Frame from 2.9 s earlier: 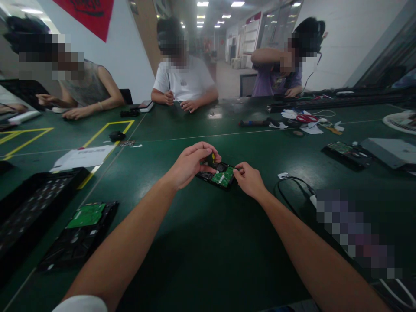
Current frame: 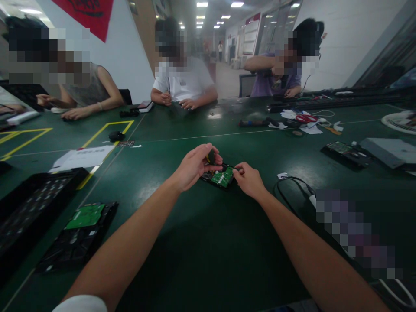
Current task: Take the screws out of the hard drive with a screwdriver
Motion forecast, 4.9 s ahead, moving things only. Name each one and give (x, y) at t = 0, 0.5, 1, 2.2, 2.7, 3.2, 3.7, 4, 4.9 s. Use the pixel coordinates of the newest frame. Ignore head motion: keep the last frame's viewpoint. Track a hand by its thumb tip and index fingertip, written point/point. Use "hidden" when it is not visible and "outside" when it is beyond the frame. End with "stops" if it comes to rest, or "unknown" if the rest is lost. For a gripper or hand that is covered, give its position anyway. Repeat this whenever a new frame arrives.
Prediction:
right hand: (235, 171)/(234, 170) (235, 171)/(235, 169) (235, 171)/(235, 169) (235, 170)/(235, 169) (228, 173)/(235, 167) (224, 188)/(232, 166) (227, 189)/(230, 170) (227, 189)/(230, 169) (233, 162)/(235, 168)

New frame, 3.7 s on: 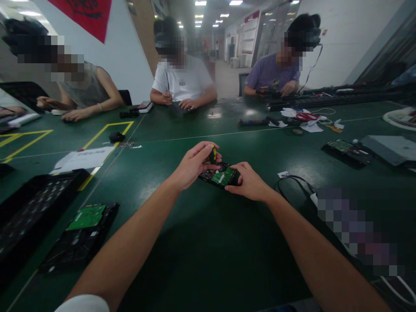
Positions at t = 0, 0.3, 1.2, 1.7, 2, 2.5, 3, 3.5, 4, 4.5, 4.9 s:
tiny screw: hidden hidden hidden hidden hidden (236, 164) (250, 167) stops
right hand: (227, 188)/(229, 169) (226, 188)/(230, 168) (233, 161)/(234, 167) (228, 160)/(233, 167) (231, 161)/(233, 167) (237, 158)/(235, 166) (263, 151)/(260, 156) (237, 165)/(235, 165) (221, 183)/(221, 172) (221, 192)/(222, 172) (225, 191)/(222, 172)

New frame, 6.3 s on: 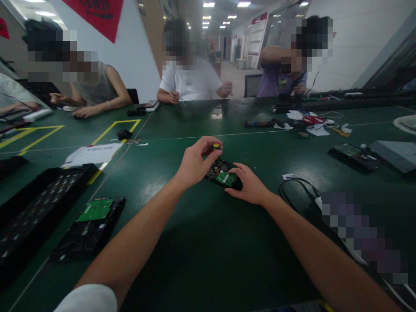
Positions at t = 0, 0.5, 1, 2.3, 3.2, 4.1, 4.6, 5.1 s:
right hand: (228, 190)/(229, 172) (227, 189)/(228, 172) (226, 188)/(228, 171) (228, 184)/(234, 161) stops

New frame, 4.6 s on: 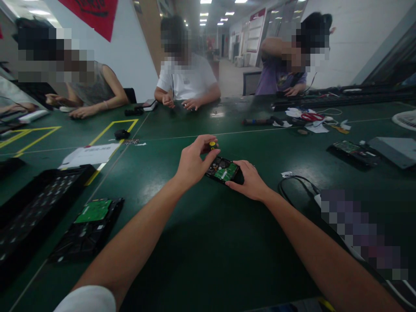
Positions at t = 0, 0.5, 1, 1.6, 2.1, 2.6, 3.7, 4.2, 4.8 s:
yellow and black screwdriver: (213, 148) (213, 151) (215, 154) (217, 157) (217, 157) (216, 156) (214, 154) stops
left hand: (218, 151)/(217, 140) (212, 148)/(220, 139) (219, 150)/(220, 146) (221, 153)/(225, 150) (219, 151)/(223, 149) (219, 151)/(223, 149) (217, 145)/(218, 144) (218, 148)/(218, 144) (219, 147)/(221, 146)

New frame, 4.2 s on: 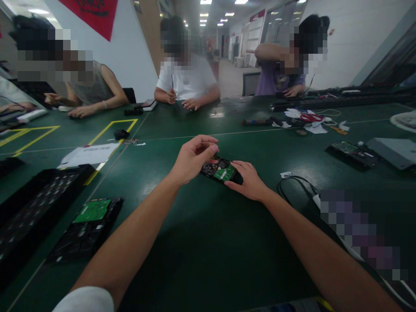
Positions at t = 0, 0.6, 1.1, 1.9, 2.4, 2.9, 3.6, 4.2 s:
left hand: (218, 149)/(218, 144) (219, 147)/(221, 147) (215, 148)/(217, 146) (226, 144)/(225, 146) (222, 143)/(226, 147) (220, 143)/(221, 147) (220, 141)/(222, 145) (221, 143)/(225, 144)

